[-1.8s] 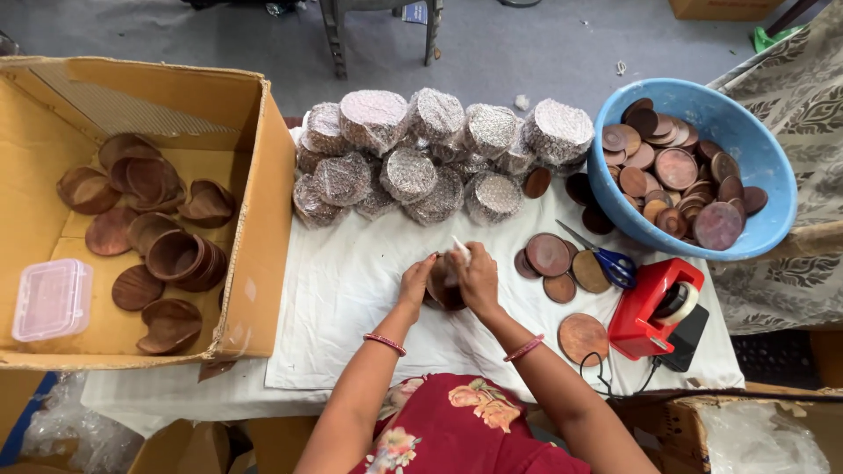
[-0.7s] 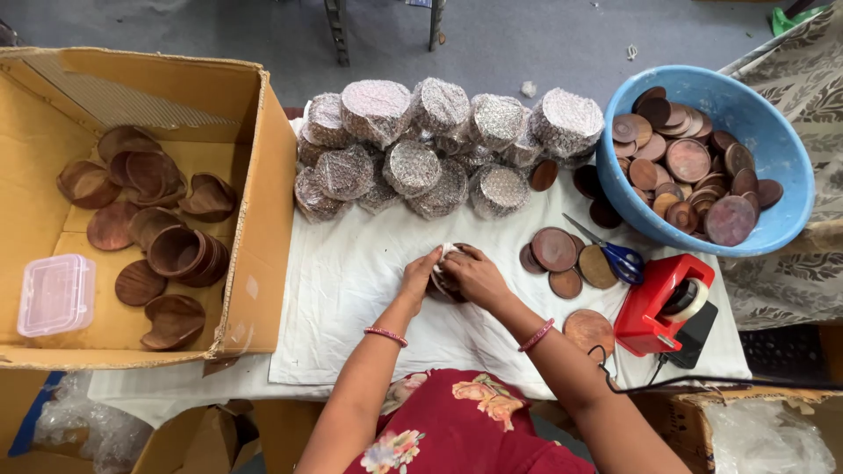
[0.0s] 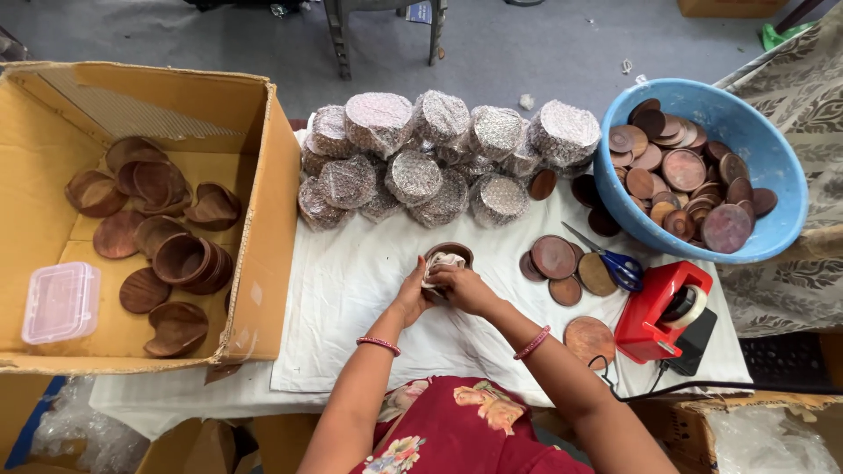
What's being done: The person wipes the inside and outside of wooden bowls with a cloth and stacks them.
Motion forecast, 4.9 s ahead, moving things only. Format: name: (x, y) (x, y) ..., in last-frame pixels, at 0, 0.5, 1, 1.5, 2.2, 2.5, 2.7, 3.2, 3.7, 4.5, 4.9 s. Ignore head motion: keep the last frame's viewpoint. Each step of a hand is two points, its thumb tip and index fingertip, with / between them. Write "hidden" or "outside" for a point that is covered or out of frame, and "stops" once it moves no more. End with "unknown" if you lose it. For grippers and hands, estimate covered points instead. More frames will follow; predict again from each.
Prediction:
round dark wooden bowl: (448, 271) (446, 274) (441, 275) (437, 284) (440, 277) (444, 278) (445, 278) (454, 285) (464, 289) stops
small white wiping cloth: (441, 266) (454, 260) (437, 264) (446, 252) (433, 266) (436, 276) (429, 283) (465, 268) (479, 259) (490, 254) (478, 251)
left hand: (420, 257)/(440, 263) (413, 256)/(444, 265) (418, 258)/(437, 259) (416, 259)/(435, 262) (410, 261)/(433, 265) (417, 264)/(434, 265) (413, 264)/(430, 264) (451, 282)/(449, 257) (452, 289)/(459, 263) (445, 288)/(453, 270) (448, 286)/(452, 269)
right hand: (442, 293)/(430, 282) (438, 279)/(431, 270) (438, 265)/(442, 251) (437, 279)/(432, 269) (428, 296)/(423, 282) (443, 289)/(449, 269) (426, 295)/(424, 287) (473, 272)/(464, 249) (481, 281)/(480, 255) (466, 289)/(473, 255) (475, 273)/(465, 253)

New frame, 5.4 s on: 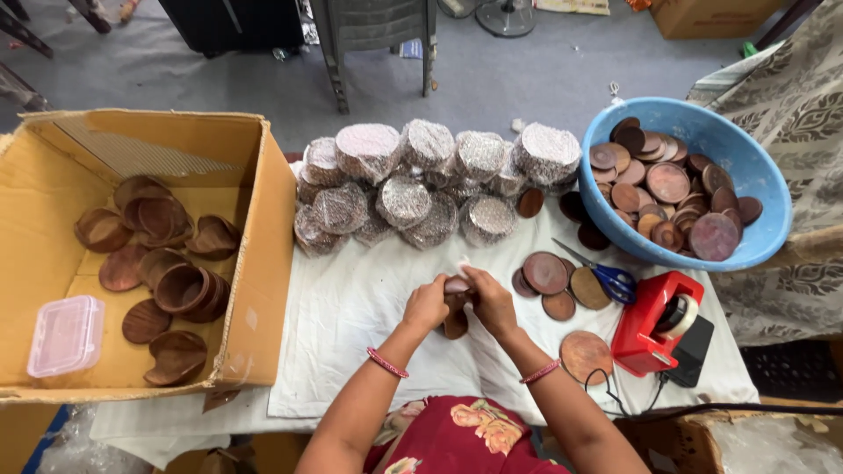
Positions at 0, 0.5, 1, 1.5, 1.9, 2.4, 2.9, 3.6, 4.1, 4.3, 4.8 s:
round dark wooden bowl: (454, 304) (455, 307) (455, 308) (455, 309) (453, 311) (451, 312) (455, 306) (446, 303) (456, 301) (465, 293) (465, 289)
small white wiping cloth: (464, 270) (470, 265) (471, 267) (470, 268) (468, 267) (466, 269) (465, 281) (455, 262) (468, 264) (480, 277) (470, 254)
left hand: (442, 302)/(445, 281) (450, 302)/(447, 286) (447, 301)/(446, 286) (442, 305)/(446, 287) (444, 302)/(444, 290) (438, 301)/(441, 287) (436, 303)/(442, 286) (442, 312)/(434, 288) (452, 306)/(444, 284) (460, 312)/(458, 277) (451, 308)/(442, 254)
right hand: (469, 293)/(465, 267) (467, 292)/(454, 271) (470, 289)/(461, 266) (471, 288)/(464, 267) (466, 296)/(450, 276) (467, 293)/(456, 274) (471, 294)/(469, 269) (450, 290)/(437, 274) (467, 288)/(458, 267) (479, 287)/(484, 267) (475, 292)/(478, 267)

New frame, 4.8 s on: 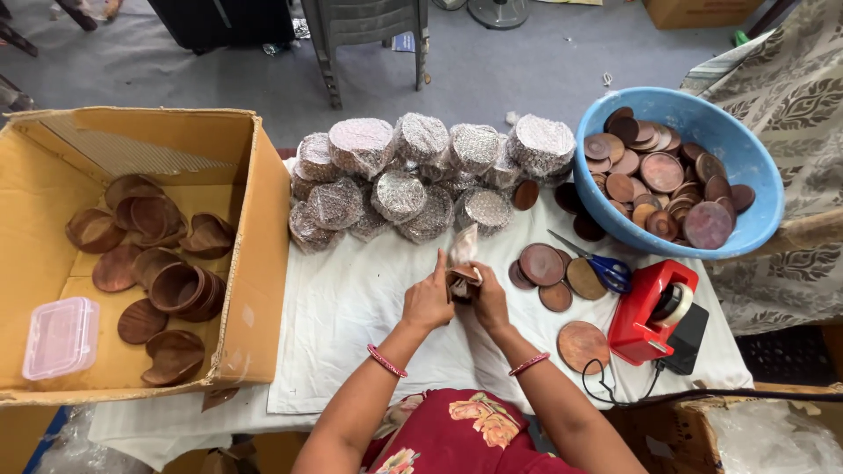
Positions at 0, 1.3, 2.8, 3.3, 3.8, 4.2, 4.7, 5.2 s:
round dark wooden bowl: (460, 283) (456, 300) (453, 279) (453, 288) stops
small white wiping cloth: (464, 249) (458, 257) (448, 296) (471, 288) (456, 267) (451, 256) stops
left hand: (447, 302)/(436, 249) (446, 287)/(447, 275) (434, 291)/(435, 259) (436, 290)/(438, 272) (444, 287)/(451, 273) (447, 282)/(444, 282) stops
right hand: (470, 286)/(473, 261) (465, 284)/(455, 261) (453, 294)/(453, 272) (480, 283)/(478, 269) (468, 281)/(453, 256) (456, 296)/(449, 257) (462, 289)/(447, 267) (463, 280)/(449, 265)

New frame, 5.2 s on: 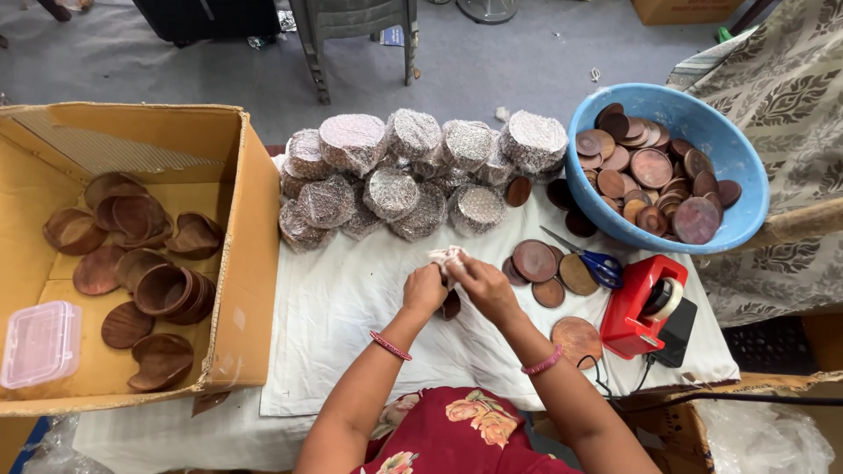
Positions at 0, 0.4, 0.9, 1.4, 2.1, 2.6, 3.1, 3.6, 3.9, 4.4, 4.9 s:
small white wiping cloth: (448, 259) (456, 259) (465, 262) (463, 259) (455, 261) (458, 258) (461, 265) (460, 263) (456, 262) (454, 250) (448, 254)
left hand: (449, 283)/(440, 281) (444, 286)/(444, 277) (445, 288)/(447, 277) (443, 290)/(445, 278) (440, 290)/(443, 278) (438, 290)/(443, 277) (438, 293)/(443, 278) (438, 293)/(442, 276) (434, 294)/(440, 278) (450, 304)/(439, 270) (450, 298)/(442, 252)
right hand: (462, 280)/(447, 265) (464, 273)/(454, 255) (472, 282)/(472, 257) (468, 283)/(469, 256) (459, 281)/(449, 265) (466, 279)/(460, 258) (469, 285)/(468, 257) (467, 286)/(467, 257) (460, 284)/(457, 259) stops

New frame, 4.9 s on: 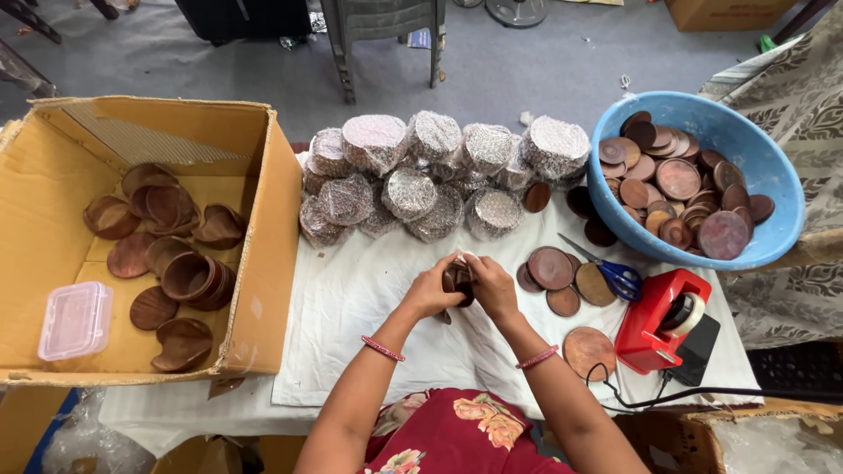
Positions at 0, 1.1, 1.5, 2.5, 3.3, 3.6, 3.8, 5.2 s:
round dark wooden bowl: (457, 283) (447, 265) (445, 264) (440, 260) (443, 264) (443, 259) (452, 259) (456, 269)
small white wiping cloth: (461, 255) (419, 247) (428, 257) (447, 281) (451, 258) (453, 263) (443, 270) (449, 269)
left hand: (461, 298)/(455, 252) (433, 253)/(435, 245) (436, 257)/(430, 238) (435, 262)/(433, 232) (436, 255)/(440, 233) (432, 256)/(434, 231) (432, 254)/(444, 233) (434, 247)/(457, 237)
right hand: (474, 275)/(466, 255) (444, 280)/(433, 262) (442, 281)/(454, 268) (454, 272)/(453, 260) (454, 271)/(450, 250) (449, 274)/(453, 260) (450, 280)/(442, 258) (452, 295)/(438, 280)

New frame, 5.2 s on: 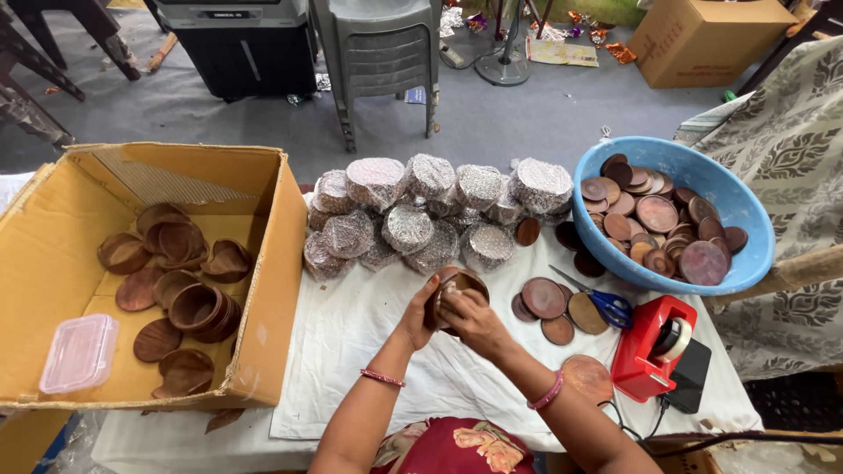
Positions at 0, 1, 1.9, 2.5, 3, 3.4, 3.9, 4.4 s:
small white wiping cloth: (448, 298) (444, 311) (462, 294) (458, 285) (463, 334) (456, 299) (471, 296) (486, 294)
left hand: (434, 276)/(455, 268) (437, 280)/(450, 264) (447, 282)/(448, 262) (438, 279)/(456, 273) (466, 310)/(449, 267) (444, 281)/(444, 264) (441, 284)/(436, 264) (421, 298)/(419, 276)
right hand: (452, 323)/(437, 309) (457, 324)/(447, 320) (456, 299)/(452, 281) (450, 315)/(446, 301) (451, 318)/(441, 319) (449, 308)/(446, 289) (452, 304)/(450, 284) (496, 293)/(486, 285)

